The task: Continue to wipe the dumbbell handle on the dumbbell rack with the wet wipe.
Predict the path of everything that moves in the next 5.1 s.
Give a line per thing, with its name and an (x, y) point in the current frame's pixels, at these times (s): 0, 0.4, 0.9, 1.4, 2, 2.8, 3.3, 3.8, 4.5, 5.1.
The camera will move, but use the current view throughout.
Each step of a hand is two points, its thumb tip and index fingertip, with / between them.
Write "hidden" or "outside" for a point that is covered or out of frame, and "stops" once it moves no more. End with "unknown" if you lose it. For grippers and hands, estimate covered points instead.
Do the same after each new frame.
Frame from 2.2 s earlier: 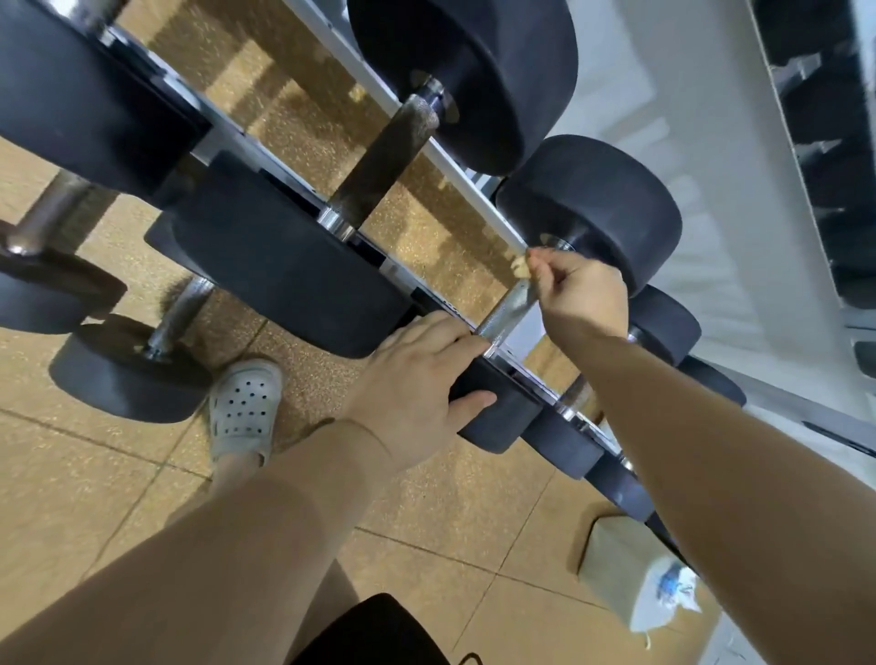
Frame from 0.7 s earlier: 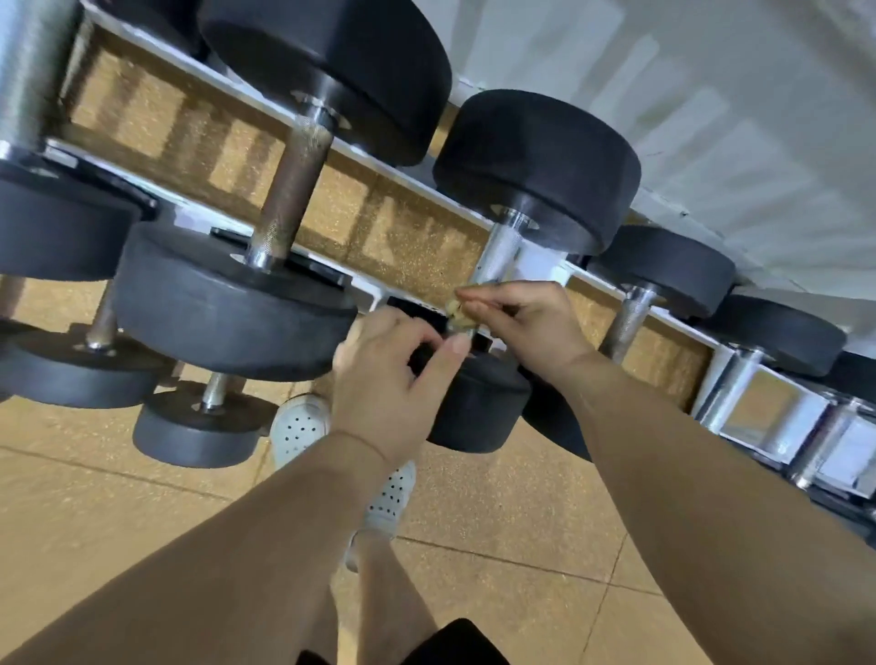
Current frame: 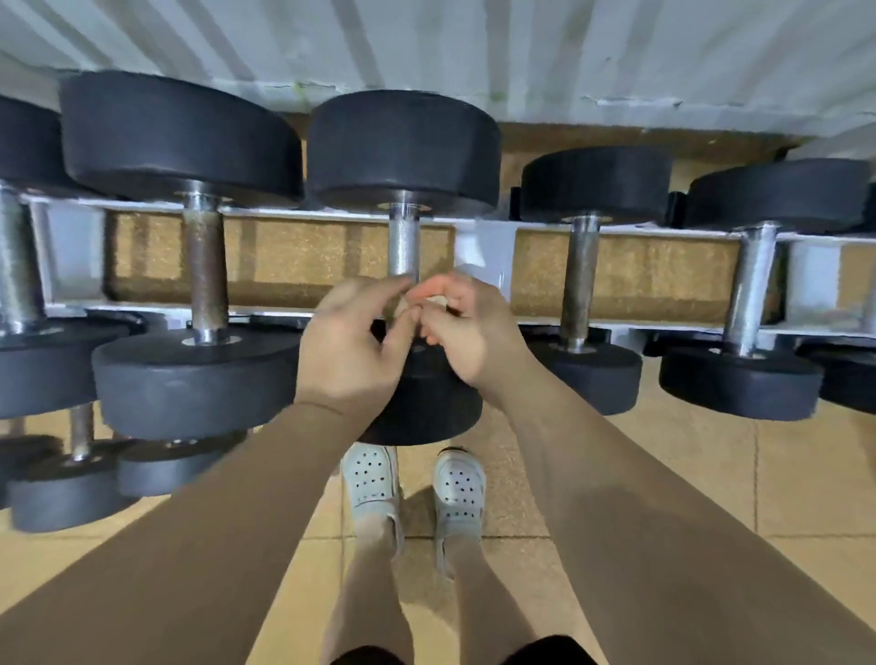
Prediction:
crumpled yellowish wet wipe: (428, 302) (421, 301) (423, 293) (422, 289) (430, 294) (425, 290) (423, 330) (437, 249) (431, 286) (428, 290)
left hand: (406, 311)/(405, 280) (400, 293)/(419, 288) (420, 284)/(412, 281) (414, 282)/(409, 279) (416, 288)/(419, 284) (416, 291)/(425, 293) (418, 324)/(425, 329) (428, 256)/(428, 248) (435, 290)/(431, 294) (423, 288)/(427, 286)
right hand: (422, 307)/(410, 306) (436, 294)/(441, 287) (450, 344)/(444, 344) (450, 346)/(450, 342) (448, 346)/(444, 343) (449, 348)/(444, 347) stops

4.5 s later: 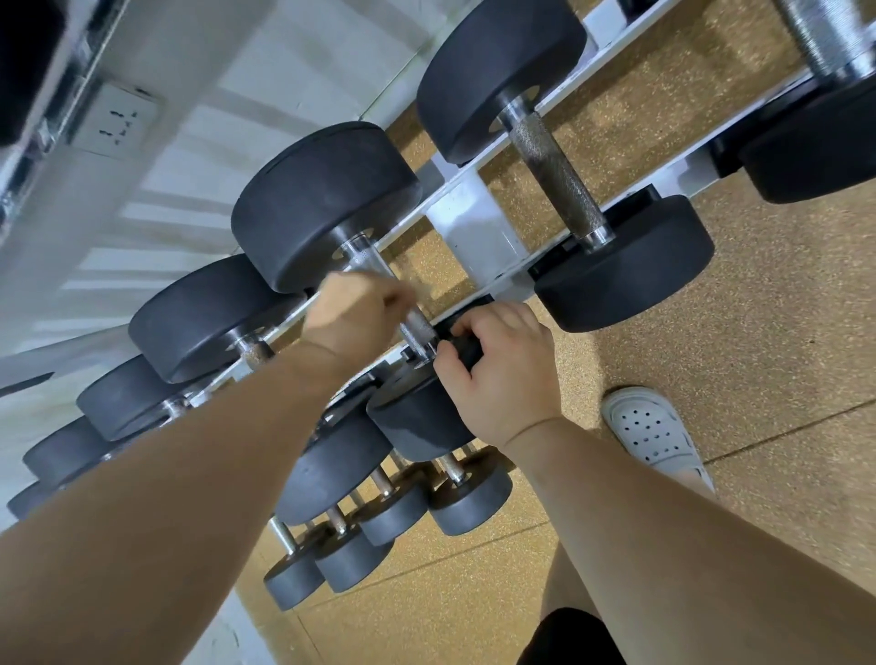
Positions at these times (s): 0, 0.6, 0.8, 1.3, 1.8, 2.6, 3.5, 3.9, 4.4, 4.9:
crumpled yellowish wet wipe: (415, 289) (417, 293) (428, 314) (392, 335) (250, 404) (219, 427) (260, 425) (254, 389) (270, 394) (267, 407)
left hand: (419, 291)/(423, 294) (410, 296)/(415, 290) (412, 316)/(418, 310) (383, 343)/(392, 341) (260, 412)/(232, 401) (203, 464)/(189, 466) (261, 448)/(267, 445) (230, 458)/(244, 492) (247, 455)/(250, 485) (236, 459)/(261, 476)
right hand: (448, 340)/(457, 339) (447, 340)/(456, 341) (445, 341)/(456, 344) (442, 341)/(454, 345) (266, 402)/(256, 408) (241, 387)/(223, 394) (270, 434)/(261, 430) (256, 387)/(259, 391) (280, 387)/(273, 393) (269, 406)/(272, 408)

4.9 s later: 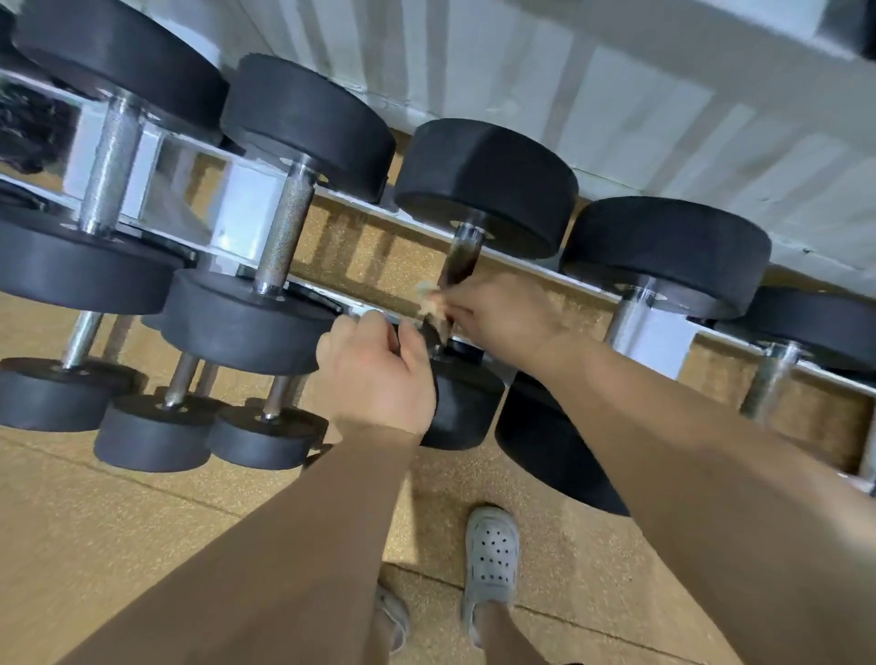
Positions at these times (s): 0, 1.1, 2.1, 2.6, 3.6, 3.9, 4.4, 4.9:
crumpled yellowish wet wipe: (430, 300) (441, 271) (444, 261) (432, 297) (430, 285) (426, 317) (434, 267) (421, 310)
left hand: (399, 322)/(388, 355) (414, 342)/(390, 368) (410, 346)/(387, 365) (412, 348)/(386, 367) (413, 350)/(385, 365) (412, 347)/(384, 365) (405, 351)/(384, 371) (400, 352)/(379, 384)
right hand: (443, 305)/(425, 303) (448, 280)/(439, 265) (449, 263)/(439, 255) (440, 306)/(431, 292) (443, 288)/(436, 276) (438, 317)/(425, 310) (441, 261)/(442, 262) (424, 308)/(427, 311)

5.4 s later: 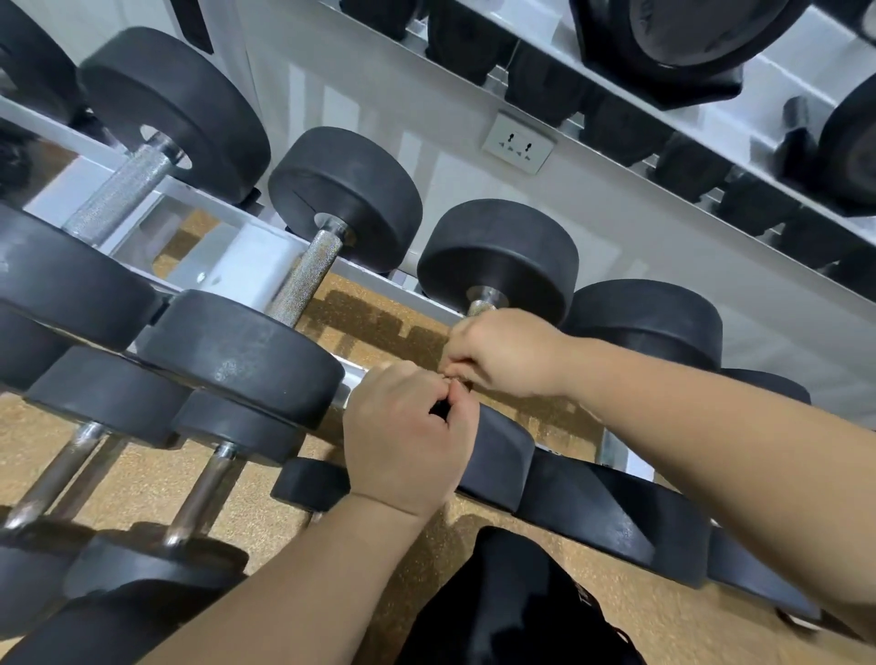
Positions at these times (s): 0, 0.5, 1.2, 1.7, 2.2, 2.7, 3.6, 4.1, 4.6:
crumpled yellowish wet wipe: (449, 376) (458, 322) (457, 324) (455, 321) (449, 348) (437, 358) (461, 314) (475, 317) (469, 363)
left hand: (445, 377)/(437, 418) (449, 383)/(442, 414) (461, 452)/(451, 375) (455, 445)/(442, 377) (452, 441)/(442, 379) (455, 443)/(441, 379) (450, 442)/(441, 379) (453, 442)/(443, 378) (456, 435)/(446, 377)
right hand: (454, 363)/(451, 372) (468, 317)/(459, 317) (475, 325)/(453, 316) (470, 313)/(459, 316) (457, 355)/(451, 362) (448, 368)/(430, 363) (459, 301)/(466, 311) (482, 329)/(494, 333) (471, 370)/(487, 376)

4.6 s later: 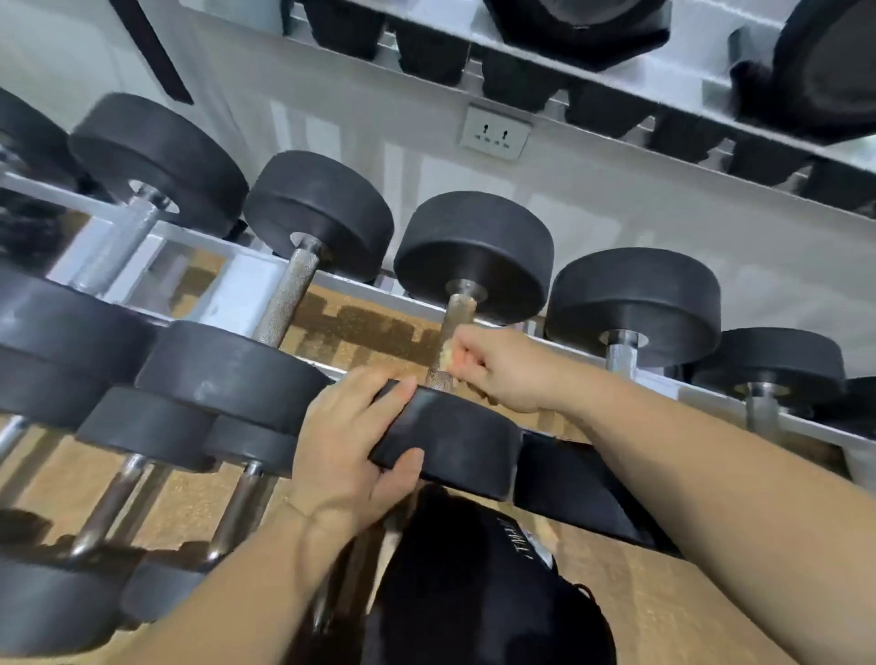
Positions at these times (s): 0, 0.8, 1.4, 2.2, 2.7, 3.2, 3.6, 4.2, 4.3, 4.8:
crumpled yellowish wet wipe: (448, 357) (466, 321) (467, 336) (466, 335) (459, 342) (424, 336) (469, 319) (473, 359) (465, 372) (468, 368)
left hand: (422, 427)/(411, 373) (456, 326)/(457, 323) (468, 336)/(458, 343) (475, 340)/(463, 336) (452, 349)/(462, 334) (414, 344)/(415, 344) (461, 314)/(466, 315) (480, 349)/(474, 350) (470, 369)/(464, 367) (459, 361)/(462, 365)
right hand: (451, 363)/(468, 367) (491, 293)/(486, 302) (530, 287)/(539, 282) (529, 330)/(530, 294) (460, 432)/(457, 382) (466, 416)/(454, 395) (462, 416)/(457, 392) (462, 420)/(461, 399) stops

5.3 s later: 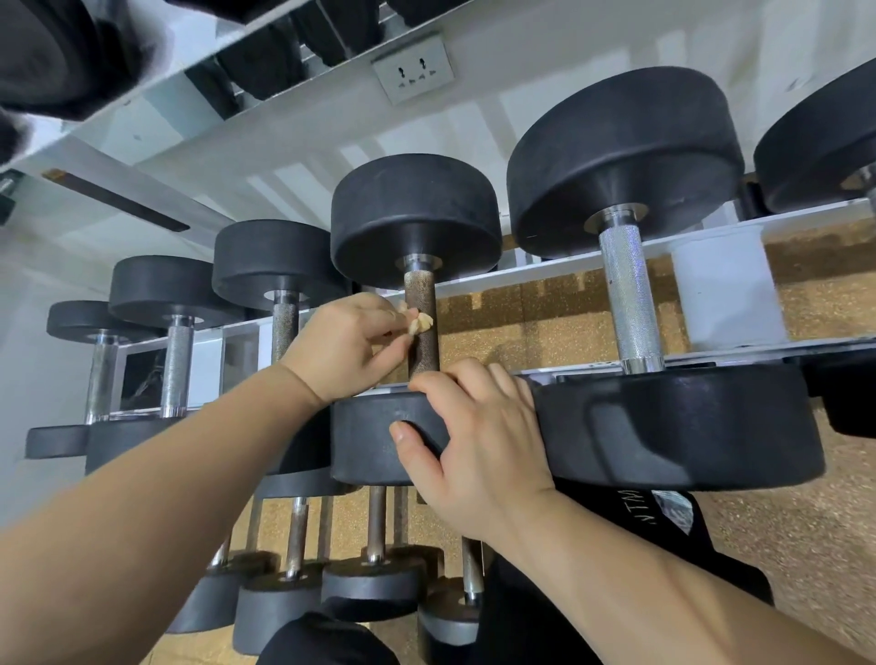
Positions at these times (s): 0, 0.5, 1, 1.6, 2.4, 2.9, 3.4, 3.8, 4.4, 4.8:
crumpled yellowish wet wipe: (420, 322) (426, 303) (439, 331) (439, 328) (436, 346) (439, 323) (435, 294) (439, 340) (424, 289) (427, 355)
left hand: (411, 332)/(414, 320) (423, 301)/(426, 290) (439, 335)/(441, 342) (435, 321)/(435, 324) (433, 338)/(436, 343) (428, 326)/(433, 332) (418, 299)/(423, 299) (414, 344)/(433, 347) (411, 284)/(421, 282) (417, 344)/(436, 347)
right hand: (400, 420)/(416, 385) (398, 426)/(418, 388) (398, 434)/(421, 393) (398, 432)/(421, 392) (397, 438)/(420, 392) stops

